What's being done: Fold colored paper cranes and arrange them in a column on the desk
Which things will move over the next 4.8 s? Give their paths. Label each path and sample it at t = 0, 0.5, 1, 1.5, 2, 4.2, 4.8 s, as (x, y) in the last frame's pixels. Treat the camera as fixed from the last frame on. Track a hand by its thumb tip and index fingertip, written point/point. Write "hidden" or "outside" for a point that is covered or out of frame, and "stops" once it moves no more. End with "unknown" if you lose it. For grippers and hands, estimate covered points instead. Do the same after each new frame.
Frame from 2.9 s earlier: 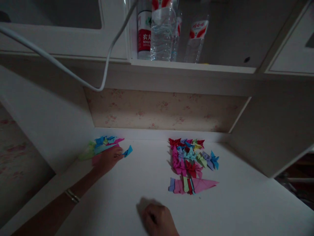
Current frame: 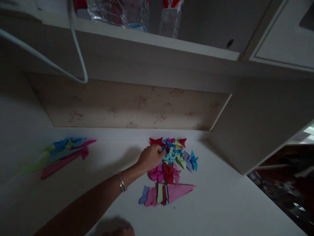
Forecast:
light blue paper crane: (78, 141) (78, 141) (78, 141) (78, 141) (80, 140) (177, 149) (186, 147)
left hand: (164, 151)/(162, 156) (98, 203)/(82, 216) (92, 214)/(75, 227) (100, 212)/(86, 233) (103, 214)/(103, 226) (100, 206)/(102, 210) unknown

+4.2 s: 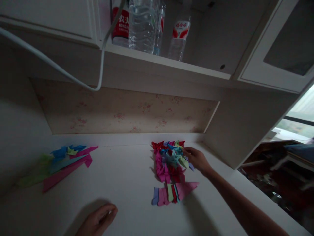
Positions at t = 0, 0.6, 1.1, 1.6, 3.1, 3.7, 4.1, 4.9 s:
light green paper crane: (72, 151) (72, 151) (72, 151) (72, 151) hidden hidden (101, 171) (136, 197)
right hand: (184, 152)/(182, 153) (188, 142)/(189, 140) unknown

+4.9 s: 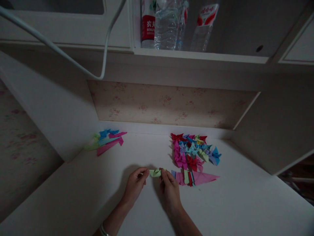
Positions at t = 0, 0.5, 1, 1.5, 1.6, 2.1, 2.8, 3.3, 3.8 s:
light green paper crane: (156, 173) (156, 173) (156, 172) (157, 173) (157, 172) (157, 171) (158, 174) (170, 180) (174, 184)
left hand: (150, 170)/(150, 172) (154, 175)/(155, 177) (153, 174)/(154, 175) (155, 174)/(154, 178) (156, 174)/(155, 178) (155, 173)/(154, 176) (153, 174)/(155, 177) (158, 179)/(158, 183) (166, 184)/(168, 186)
right hand: (163, 170)/(160, 177) (164, 172)/(163, 175) (164, 171)/(162, 177) (164, 172)/(163, 179) (164, 171)/(163, 177) (165, 170)/(163, 176) (162, 174)/(163, 178) (176, 180)/(176, 187) (181, 186)/(180, 193)

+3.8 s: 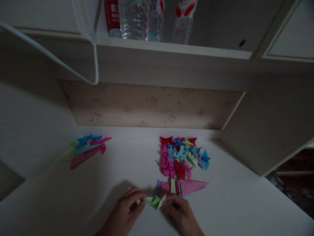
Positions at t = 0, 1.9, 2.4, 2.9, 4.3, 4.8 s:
light green paper crane: (156, 202) (202, 138) (201, 139) (197, 141) stops
pink folded paper triangle: (82, 158) (82, 158) (82, 158) (82, 158) (87, 160) (86, 179)
left hand: (147, 202)/(150, 204) (200, 140)/(200, 139) (201, 143)/(200, 140) (188, 157)/(192, 161) unknown

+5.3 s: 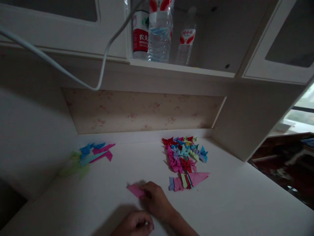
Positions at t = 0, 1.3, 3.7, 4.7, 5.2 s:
pink folded paper triangle: (138, 191) (147, 200) (197, 177) (202, 178) (202, 178)
light blue folded paper triangle: (89, 159) (89, 159) (89, 159) (89, 159) (96, 157)
left hand: (153, 225)/(152, 230) (148, 204)/(148, 212) (155, 214)/(154, 219) (115, 170)/(116, 172) (92, 163)/(93, 161)
right hand: (143, 199)/(137, 193) (151, 195)/(144, 200) (203, 173)/(201, 172) (154, 212)/(157, 224) (156, 207)/(159, 220)

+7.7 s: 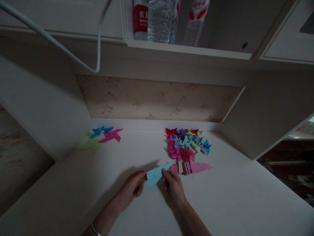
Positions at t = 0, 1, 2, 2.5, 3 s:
light blue folded paper triangle: (156, 175) (195, 161) (204, 170) stops
left hand: (147, 172)/(148, 180) (192, 159)/(192, 158) (199, 163)/(198, 162) (159, 170)/(157, 177) (130, 169)/(122, 176)
right hand: (164, 169)/(166, 177) (157, 179)/(153, 180) (157, 181)/(154, 173) (155, 186)/(151, 189) (137, 177)/(131, 179)

